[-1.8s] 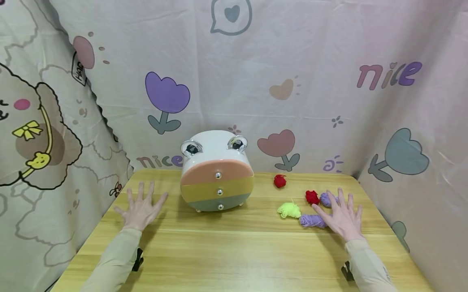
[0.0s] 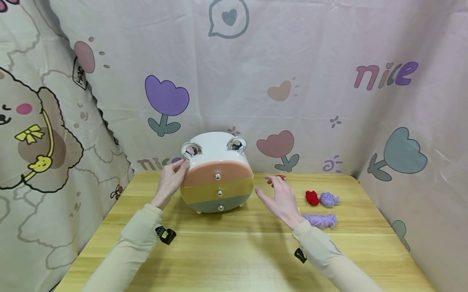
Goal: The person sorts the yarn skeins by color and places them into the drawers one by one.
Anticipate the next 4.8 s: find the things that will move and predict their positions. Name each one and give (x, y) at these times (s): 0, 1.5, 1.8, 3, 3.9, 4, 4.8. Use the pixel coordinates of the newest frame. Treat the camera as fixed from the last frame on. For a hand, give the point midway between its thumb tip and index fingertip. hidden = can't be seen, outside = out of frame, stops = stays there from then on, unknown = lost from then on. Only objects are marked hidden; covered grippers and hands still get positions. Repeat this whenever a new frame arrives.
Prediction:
peach-orange drawer with silver knob: (217, 174) (215, 174) (215, 174) (216, 176) (217, 180) (217, 180) (218, 183)
right hand: (256, 185) (211, 179) (211, 179) (213, 183) (214, 189) (213, 190) (214, 194)

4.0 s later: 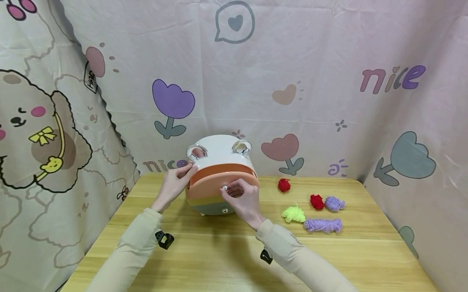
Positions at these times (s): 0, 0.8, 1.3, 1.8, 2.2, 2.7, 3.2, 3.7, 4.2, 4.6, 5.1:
peach-orange drawer with silver knob: (222, 182) (223, 186) (224, 190) (224, 192) stops
right hand: (218, 192) (219, 196) (220, 203) (220, 209) (220, 211) (220, 213) (228, 215) (254, 212) (280, 206) (287, 204) (292, 215)

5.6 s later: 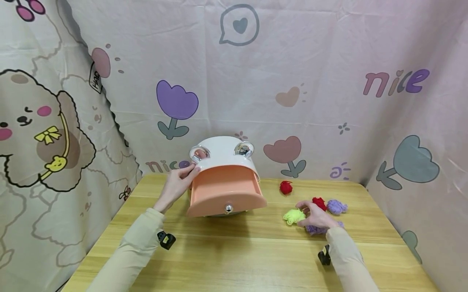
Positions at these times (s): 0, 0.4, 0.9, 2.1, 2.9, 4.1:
neon yellow yarn skein: (295, 217) (294, 217) (293, 213) (282, 176) (258, 164) (222, 191)
right hand: (294, 219) (293, 220) (292, 216) (283, 177) (259, 165) (246, 162)

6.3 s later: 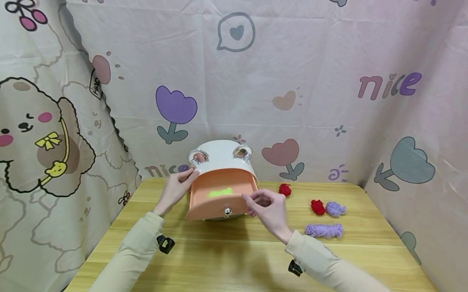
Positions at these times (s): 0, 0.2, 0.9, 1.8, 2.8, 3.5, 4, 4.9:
peach-orange drawer with silver knob: (225, 200) (225, 200) (225, 200) (224, 195) (222, 185) (221, 181) stops
right hand: (241, 201) (233, 208) (223, 217) (222, 209) (219, 192) (218, 186) (217, 186) (220, 190)

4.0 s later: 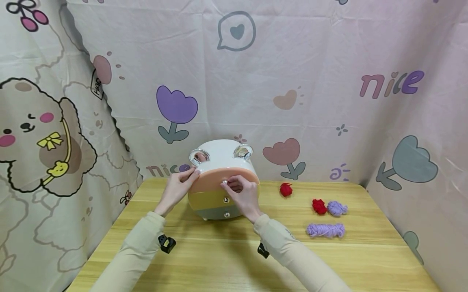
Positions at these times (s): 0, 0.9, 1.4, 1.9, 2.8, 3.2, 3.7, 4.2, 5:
yellow drawer with silver knob: (223, 199) (223, 199) (223, 199) (223, 199) (224, 199) (224, 201) (225, 204) (226, 207) (227, 212)
right hand: (218, 185) (221, 190) (222, 200) (220, 203) (220, 204) (220, 206) (220, 211) (221, 218) (222, 226)

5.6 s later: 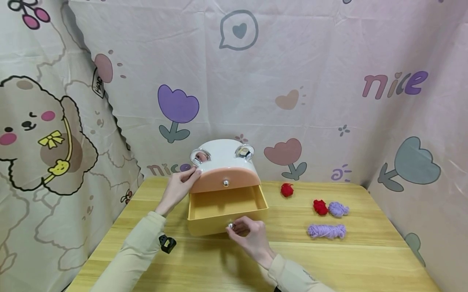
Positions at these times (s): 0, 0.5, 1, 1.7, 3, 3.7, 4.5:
right hand: (224, 231) (225, 232) (228, 233) (284, 222) (334, 231) (332, 234) (334, 235)

